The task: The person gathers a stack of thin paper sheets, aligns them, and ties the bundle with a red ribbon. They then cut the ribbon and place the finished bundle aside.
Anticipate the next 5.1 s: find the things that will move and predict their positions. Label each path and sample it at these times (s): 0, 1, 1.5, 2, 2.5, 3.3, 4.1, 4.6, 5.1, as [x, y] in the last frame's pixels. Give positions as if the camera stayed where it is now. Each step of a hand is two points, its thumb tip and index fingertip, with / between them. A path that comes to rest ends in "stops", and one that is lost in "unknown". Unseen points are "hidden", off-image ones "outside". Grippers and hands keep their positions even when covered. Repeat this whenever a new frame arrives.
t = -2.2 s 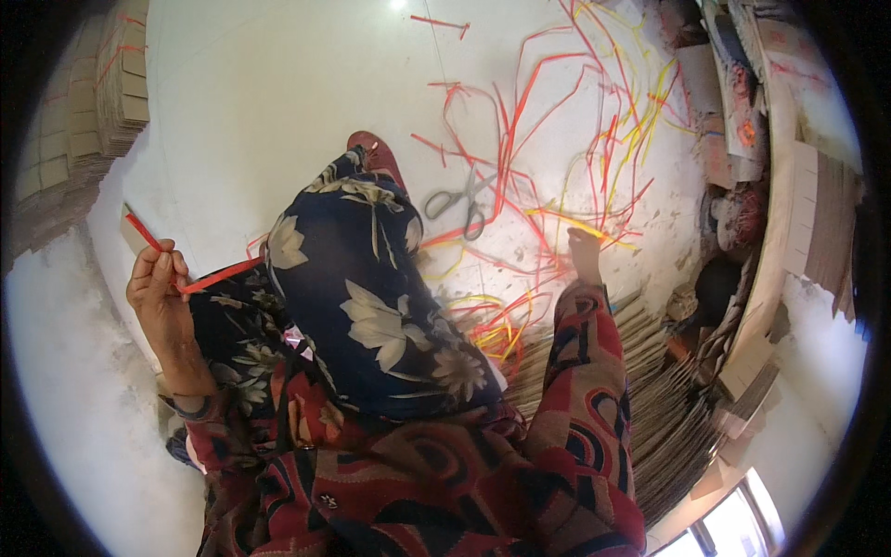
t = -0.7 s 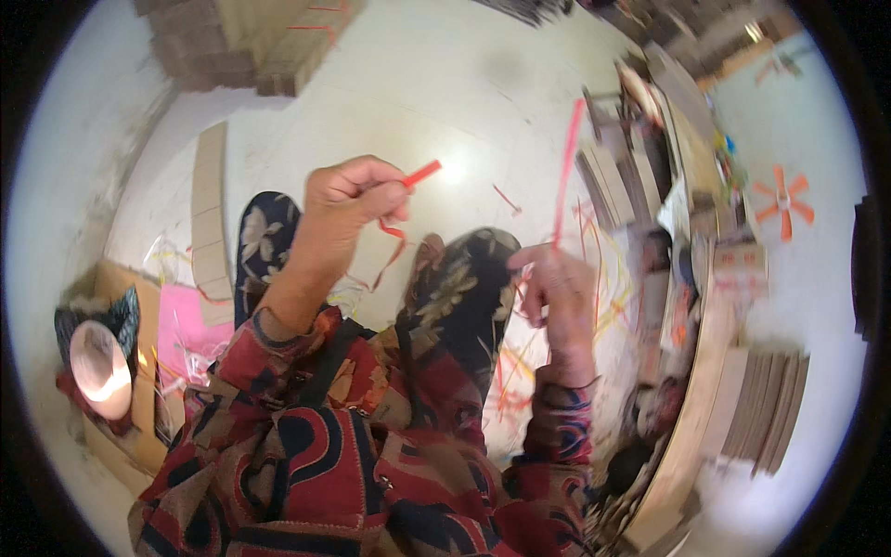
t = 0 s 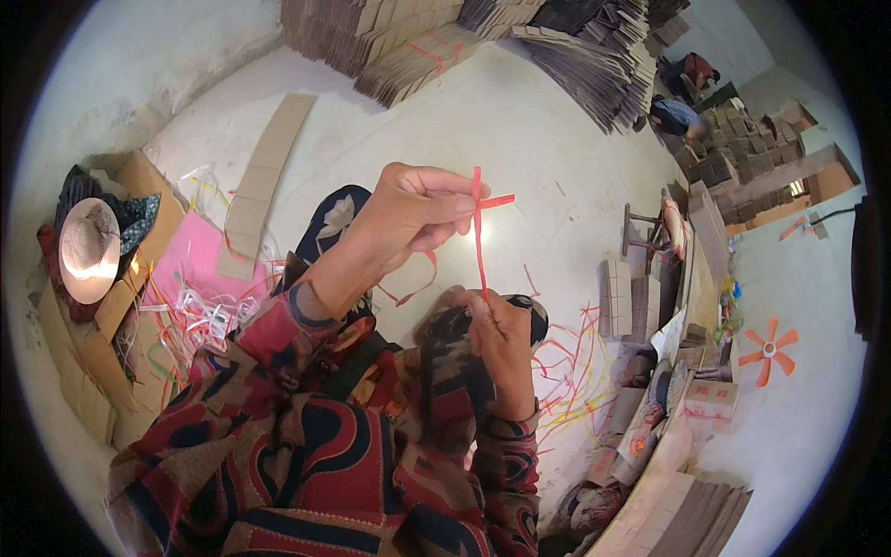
long red ribbon: [432, 259] [448, 297] [429, 304] [498, 265] [487, 255] [482, 258] [474, 257] [454, 264] [406, 270]
red ribbon piece: [480, 251] [503, 246] [509, 281] [511, 256] [498, 258] [523, 240] [524, 246] [512, 281] [448, 276]
left hand: [469, 203]/[478, 197] [502, 258]/[502, 266] [497, 283]/[492, 287] [484, 251]/[483, 259] [483, 239]/[490, 248] [470, 254]/[488, 255] [469, 253]/[477, 255] [439, 259]/[454, 257] [390, 265]/[376, 271]
right hand: [474, 299]/[466, 304] [518, 259]/[518, 251] [530, 264]/[530, 264] [535, 268]/[531, 273] [508, 252]/[492, 284] [503, 244]/[514, 290] [477, 257]/[502, 297] [532, 264]/[537, 301] [471, 284]/[474, 288]

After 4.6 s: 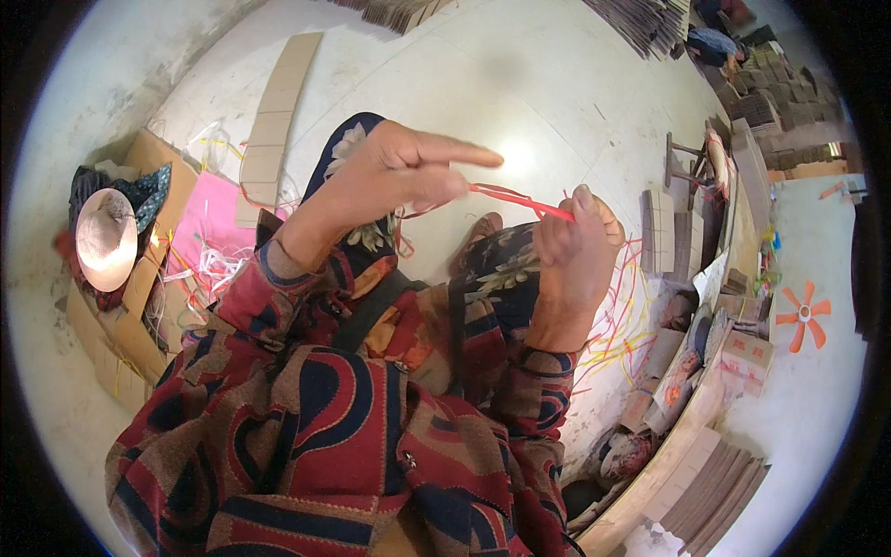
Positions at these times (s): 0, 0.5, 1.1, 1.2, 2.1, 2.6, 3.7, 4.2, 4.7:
long red ribbon: [480, 191] [423, 201] [339, 179] [325, 182] [416, 247] [438, 246] [411, 157] [385, 148] [371, 234]
red ribbon piece: [554, 212] [476, 205] [523, 217] [544, 207] [599, 157] [475, 103] [434, 134] [477, 147] [481, 157]
left hand: [461, 186]/[480, 183] [401, 197]/[386, 205] [235, 106]/[251, 107] [167, 119]/[177, 117] [356, 258]/[343, 257] [496, 143]/[504, 153] [362, 13]/outside outside [449, 96]/[468, 116]
right hand: [579, 191]/[584, 238] [504, 214]/[508, 219] [594, 211]/[593, 223] [651, 264]/[649, 273] [609, 175]/[590, 167] [489, 204]/[480, 217] [476, 239]/[472, 243] [500, 230]/[491, 238] [475, 233]/[472, 232]

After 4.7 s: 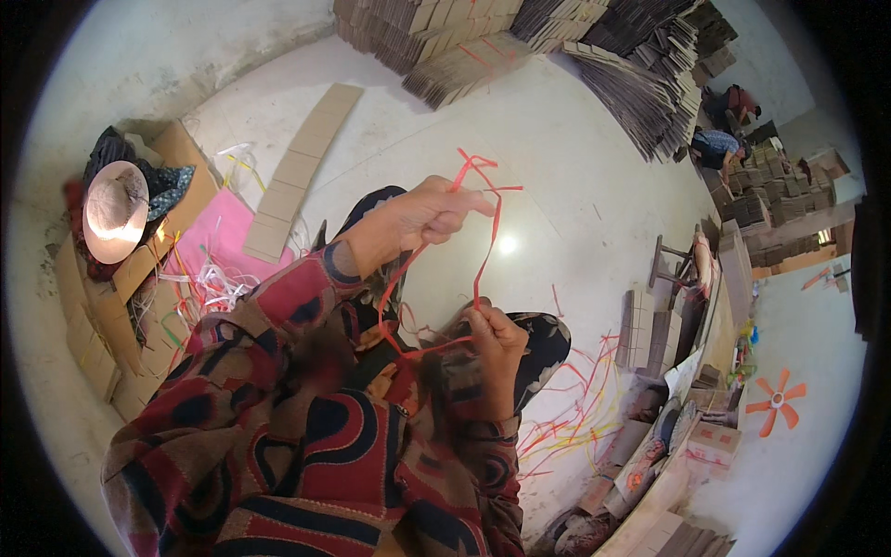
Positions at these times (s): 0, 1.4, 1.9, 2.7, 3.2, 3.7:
long red ribbon: [386, 299] [421, 188] [407, 269] [514, 232] [503, 242] [506, 243]
red ribbon piece: [490, 251] [569, 310] [577, 297] hidden hidden hidden
left hand: [478, 196]/[487, 214] [263, 20]/[270, 19] [136, 116]/[130, 108] [516, 229]/[506, 238] [507, 239]/[497, 248] [508, 237]/[500, 247]
right hand: [474, 315]/[470, 314] [587, 314]/[585, 308] [583, 296]/[577, 302] [500, 364]/[499, 366] [447, 380]/[449, 383] [456, 391]/[460, 393]

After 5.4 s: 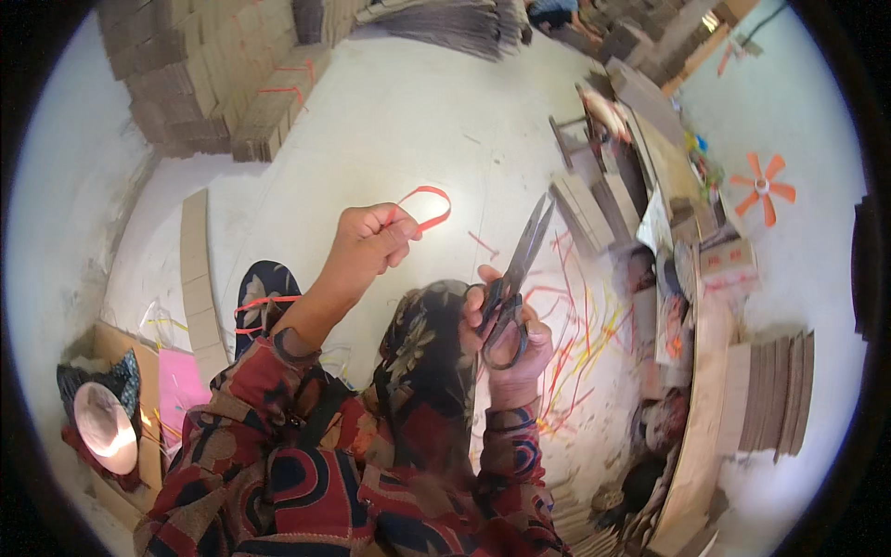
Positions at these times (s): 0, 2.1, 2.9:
long red ribbon: [422, 226] [95, 123] [301, 268]
red ribbon piece: hidden [225, 128] [337, 193]
black-handled scissors: [511, 285] [467, 384] [449, 295]
left hand: [412, 221]/[414, 237] outside [300, 267]/[300, 263]
right hand: [541, 312]/[485, 270] [458, 367]/[461, 375] [438, 293]/[452, 295]

